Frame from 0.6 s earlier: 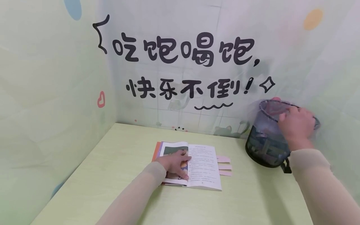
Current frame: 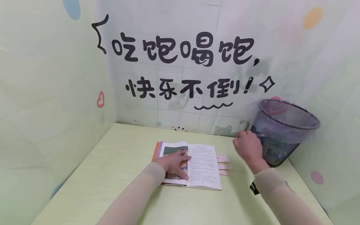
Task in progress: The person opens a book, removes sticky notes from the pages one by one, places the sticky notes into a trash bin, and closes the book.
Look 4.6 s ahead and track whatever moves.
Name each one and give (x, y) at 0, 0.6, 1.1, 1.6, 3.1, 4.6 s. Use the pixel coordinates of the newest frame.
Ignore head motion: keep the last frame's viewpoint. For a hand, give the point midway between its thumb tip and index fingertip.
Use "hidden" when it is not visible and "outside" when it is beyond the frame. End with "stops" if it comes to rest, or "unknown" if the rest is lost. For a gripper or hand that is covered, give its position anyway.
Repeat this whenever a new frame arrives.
left hand: (186, 167) (185, 166) (186, 166) (185, 165) (160, 159) (184, 164)
right hand: (232, 136) (210, 166) (209, 166) (211, 157) (180, 175) (179, 174)

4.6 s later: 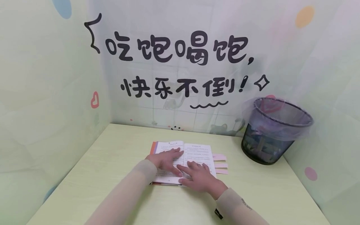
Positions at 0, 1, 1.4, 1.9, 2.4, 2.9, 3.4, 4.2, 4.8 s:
left hand: (178, 162) (178, 163) (178, 163) (178, 163) (177, 161) (168, 157) (156, 153) (161, 150) (178, 163)
right hand: (173, 172) (206, 166) (206, 165) (203, 155) (199, 150) (190, 154) (174, 166) (167, 175) (169, 176)

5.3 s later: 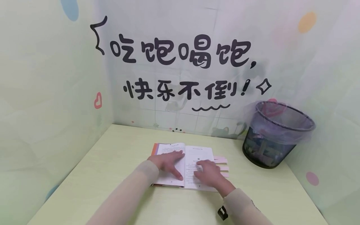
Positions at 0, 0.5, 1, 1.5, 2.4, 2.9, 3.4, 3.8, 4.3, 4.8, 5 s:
left hand: (179, 165) (179, 165) (179, 166) (179, 165) (178, 164) (162, 155) (153, 153) (154, 149) (173, 156) (180, 160) (180, 162)
right hand: (191, 168) (203, 173) (203, 170) (203, 171) (200, 154) (183, 164) (173, 175) (171, 177) (171, 177) (174, 176) (186, 170)

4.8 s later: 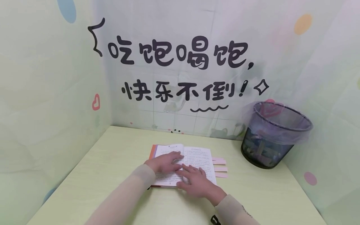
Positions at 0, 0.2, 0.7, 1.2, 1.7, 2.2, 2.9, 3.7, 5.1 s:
right hand: (172, 177) (185, 171) (203, 171) (202, 171) (203, 169) (203, 169) (201, 159) (189, 160) (170, 178)

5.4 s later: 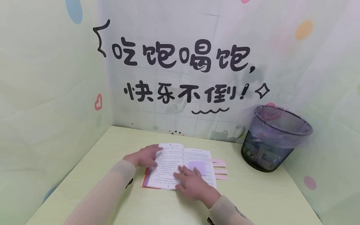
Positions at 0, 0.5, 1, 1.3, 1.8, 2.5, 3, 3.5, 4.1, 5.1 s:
purple square sticky note: (197, 168) (197, 168) (197, 168) (197, 168) (197, 168) (194, 168) (194, 164) (203, 159) (239, 129) hidden
left hand: (155, 156) (176, 160) (177, 162) (179, 164) (180, 167) (180, 168) unknown
right hand: (170, 179) (170, 179) (171, 179) (181, 173) (197, 162) (193, 167) (196, 169) (206, 163) (238, 134) (278, 119)

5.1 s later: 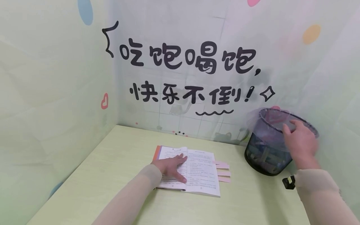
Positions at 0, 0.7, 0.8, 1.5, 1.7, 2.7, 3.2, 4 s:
pink sticky note strip: (222, 165) (222, 165) (222, 165) (222, 165) (219, 162) (220, 161) (221, 162) (236, 136)
right hand: (283, 122) (242, 137) (237, 141) (213, 161) (212, 162) (217, 162) (220, 163) (234, 138)

